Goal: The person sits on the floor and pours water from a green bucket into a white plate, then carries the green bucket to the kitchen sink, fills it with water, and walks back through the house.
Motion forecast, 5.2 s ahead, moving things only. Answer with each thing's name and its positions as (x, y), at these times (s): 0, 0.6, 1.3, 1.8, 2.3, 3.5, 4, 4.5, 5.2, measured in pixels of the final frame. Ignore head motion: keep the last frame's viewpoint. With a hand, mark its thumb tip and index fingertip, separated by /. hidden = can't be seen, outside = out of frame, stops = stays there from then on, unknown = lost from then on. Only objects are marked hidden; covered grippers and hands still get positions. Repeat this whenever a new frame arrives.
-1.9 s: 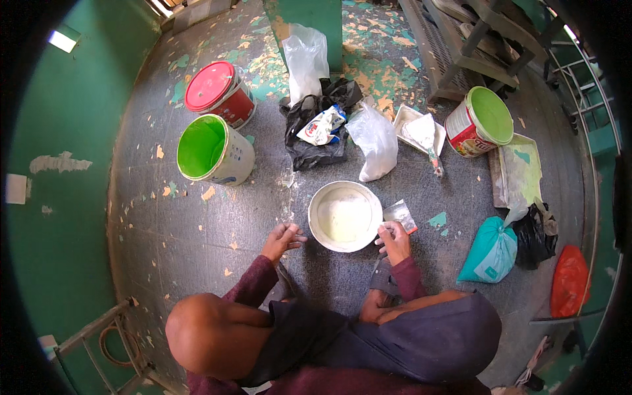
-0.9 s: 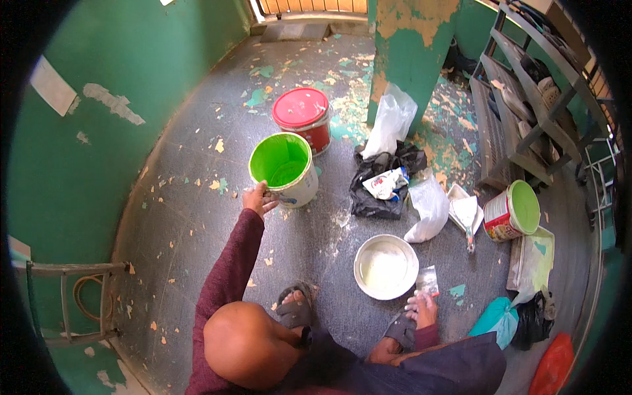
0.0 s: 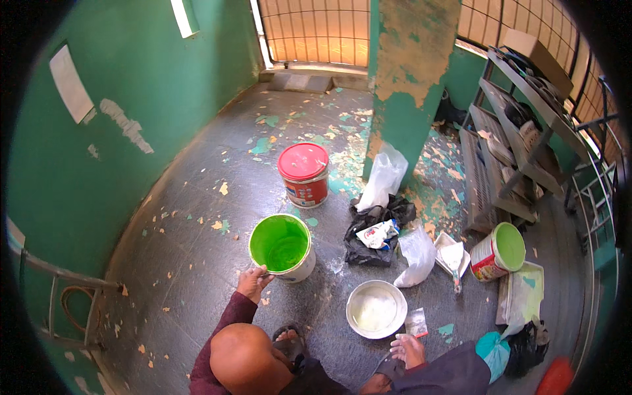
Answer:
white bucket with green interior: (281, 247) (279, 246) (270, 237) (330, 237) (391, 297) hidden outside (462, 337) hidden
left hand: (264, 267)/(266, 267) (260, 266)/(265, 265) (248, 257)/(253, 253) (299, 272)/(304, 267) (361, 315)/(352, 310) unknown
right hand: (404, 338)/(397, 338) (409, 337)/(406, 340) (485, 318)/(487, 309) (436, 307)/(437, 280) (437, 288)/(430, 288) unknown

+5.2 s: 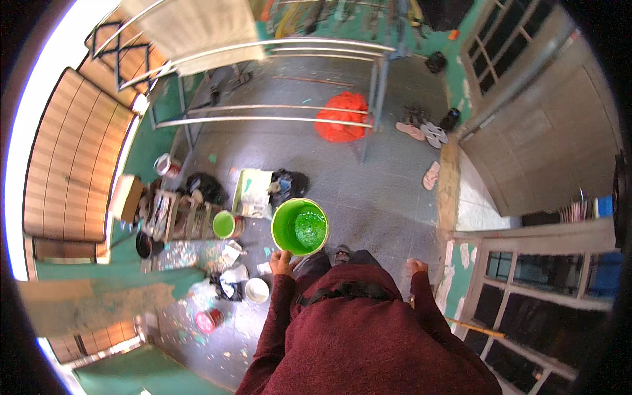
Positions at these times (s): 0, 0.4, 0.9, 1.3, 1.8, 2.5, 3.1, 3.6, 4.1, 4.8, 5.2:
white bucket with green interior: (299, 226) (340, 196) (390, 167) (431, 157) (473, 154) (489, 148) (489, 145) (491, 143) (499, 143) (522, 150) (537, 157)
left hand: (286, 249)/(285, 252) (320, 209)/(316, 211) (366, 170)/(362, 169) (413, 157)/(409, 157) (459, 153)/(455, 152) (477, 143)/(472, 141) (477, 139)/(473, 137) (480, 135)/(476, 134) (489, 135)/(485, 133) (515, 143)/(512, 143) (528, 148)/(525, 145)
right hand: (411, 260)/(407, 263) (389, 297)/(389, 297) (403, 270)/(402, 273) (430, 261)/(430, 263) (489, 234)/(486, 234) (468, 240)/(467, 239) (478, 230)/(477, 229) (472, 228)/(470, 230) (481, 219)/(478, 220) (503, 210)/(500, 211) (547, 179)/(541, 178)

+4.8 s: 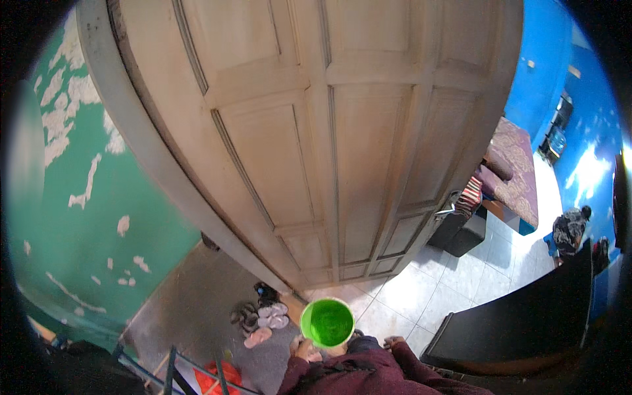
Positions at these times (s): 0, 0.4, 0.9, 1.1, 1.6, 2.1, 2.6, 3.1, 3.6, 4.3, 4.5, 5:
white bucket with green interior: (327, 322) (350, 302) (354, 281) (359, 275) (398, 260) (432, 257) (449, 252) (469, 232) (478, 221) (511, 189) (525, 181) (542, 183)
left hand: (310, 339)/(309, 338) (329, 319)/(323, 321) (330, 293)/(326, 294) (334, 285)/(330, 286) (379, 271)/(374, 274) (415, 268)/(411, 268) (436, 263)/(431, 265) (463, 245)/(460, 246) (469, 231)/(466, 233) (508, 196)/(507, 197) (524, 188)/(522, 190) (542, 193)/(541, 193)
right hand: (386, 339)/(385, 340) (391, 287)/(383, 289) (382, 280)/(385, 271) (387, 275)/(389, 267) (423, 254)/(422, 248) (455, 245)/(453, 247) (466, 239)/(463, 248) (479, 220)/(479, 227) (489, 216)/(487, 223) (524, 207)/(520, 213) (529, 215)/(526, 221) (542, 243)/(540, 244)

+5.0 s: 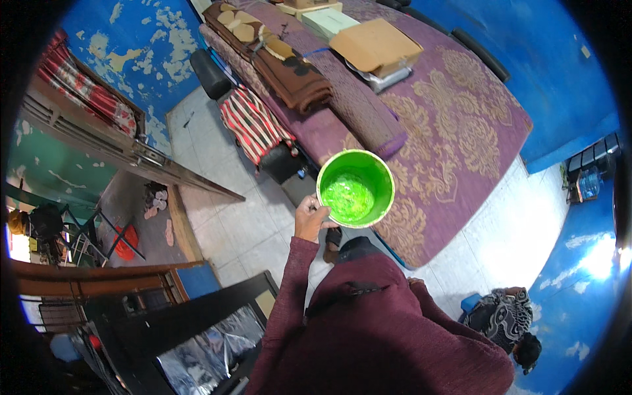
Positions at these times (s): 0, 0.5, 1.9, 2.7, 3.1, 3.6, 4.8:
white bucket with green interior: (355, 189) (426, 233) (567, 196) (586, 195) (586, 186) (592, 171) (589, 138)
left hand: (325, 208)/(320, 207) (403, 256)/(398, 257) (561, 192)/(560, 191) (583, 190)/(582, 188) (584, 183)/(582, 181) (590, 167)/(589, 166) (587, 132)/(587, 130)
right hand: (404, 281)/(404, 281) (449, 296)/(447, 295) (502, 284)/(501, 285) (556, 260)/(554, 261) (560, 244)/(558, 245) (562, 238)/(560, 239) (590, 146)/(591, 148)

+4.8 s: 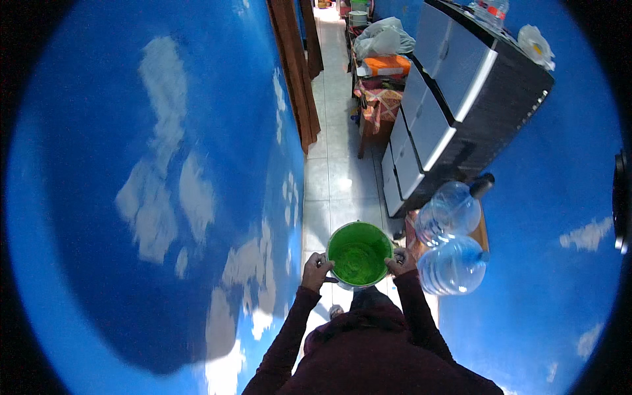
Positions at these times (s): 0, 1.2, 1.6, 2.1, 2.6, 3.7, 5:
white bucket with green interior: (359, 254) (335, 71) (332, 53) (332, 39) (333, 25) (330, 8) outside
left hand: (333, 263)/(325, 264) (321, 68)/(319, 69) (321, 54)/(319, 55) (320, 40)/(319, 41) (323, 27)/(322, 27) (323, 10)/(322, 10) outside
right hand: (386, 261)/(395, 252) (352, 77)/(356, 76) (347, 54)/(350, 55) (342, 40)/(345, 42) (341, 26)/(343, 27) (336, 7)/(338, 8) (332, 0)/(335, 1)

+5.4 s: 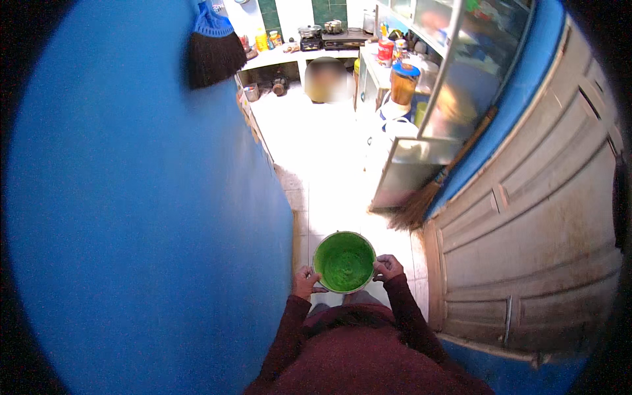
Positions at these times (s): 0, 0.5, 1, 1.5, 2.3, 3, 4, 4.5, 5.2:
white bucket with green interior: (345, 262) (322, 160) (305, 106) (286, 78) (244, 64) (213, 56) (195, 52) stops
left hand: (318, 274)/(313, 276) (304, 172)/(300, 174) (292, 116)/(288, 117) (278, 85)/(276, 87) (240, 69)/(239, 70) (208, 60)/(208, 61) (189, 54)/(189, 56) stops
right hand: (375, 263)/(378, 259) (361, 170)/(357, 173) (339, 117)/(338, 120) (317, 71)/(317, 75) (274, 63)/(274, 67) (234, 52)/(234, 55) (207, 47)/(208, 50) (203, 53)/(207, 56) (203, 54)/(206, 57)

